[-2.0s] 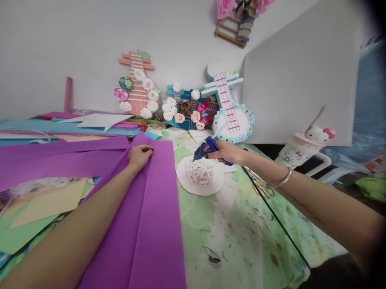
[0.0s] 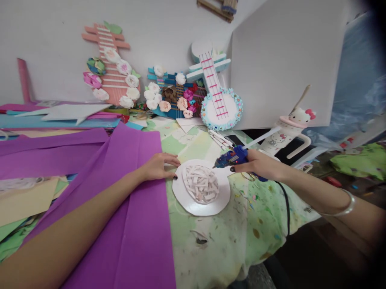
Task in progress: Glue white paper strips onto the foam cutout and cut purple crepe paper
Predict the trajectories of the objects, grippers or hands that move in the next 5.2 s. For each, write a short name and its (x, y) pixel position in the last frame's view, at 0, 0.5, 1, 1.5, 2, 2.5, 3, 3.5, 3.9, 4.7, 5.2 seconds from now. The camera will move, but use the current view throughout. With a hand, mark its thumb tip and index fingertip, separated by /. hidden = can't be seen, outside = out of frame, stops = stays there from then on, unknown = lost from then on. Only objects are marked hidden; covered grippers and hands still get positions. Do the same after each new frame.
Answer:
blue hot glue gun: (234, 157) (243, 175) (231, 176) (200, 158) (195, 172) (226, 201) (253, 187) (234, 160) (218, 150) (192, 159) (192, 156)
left hand: (177, 176)/(180, 167) (182, 188)/(178, 175) (171, 169)/(168, 170) (171, 172)/(172, 169) (169, 173)/(171, 173) (169, 169)/(170, 169) (170, 168)/(169, 168) (170, 165)/(168, 165) stops
right hand: (232, 170)/(236, 172) (241, 189)/(234, 187) (229, 192)/(224, 188) (198, 171)/(203, 174) (196, 185)/(205, 185) (227, 216)/(216, 207) (253, 201)/(246, 198) (233, 171)/(240, 173) (216, 161)/(221, 162) (193, 173)/(199, 173) (192, 168)/(198, 169)

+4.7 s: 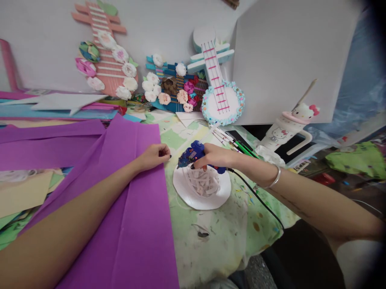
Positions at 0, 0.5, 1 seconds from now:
blue hot glue gun: (194, 153) (194, 150) (216, 144)
right hand: (195, 167)/(201, 168) (194, 163)/(200, 163) (214, 155)/(220, 155)

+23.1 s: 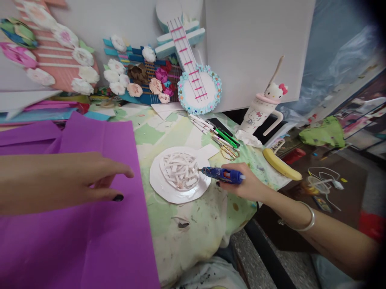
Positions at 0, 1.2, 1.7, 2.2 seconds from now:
blue hot glue gun: (224, 175) (220, 163) (224, 171) (235, 185)
right hand: (223, 184)/(229, 183) (218, 172)/(226, 173) (225, 180)/(229, 181) (231, 193)/(235, 189)

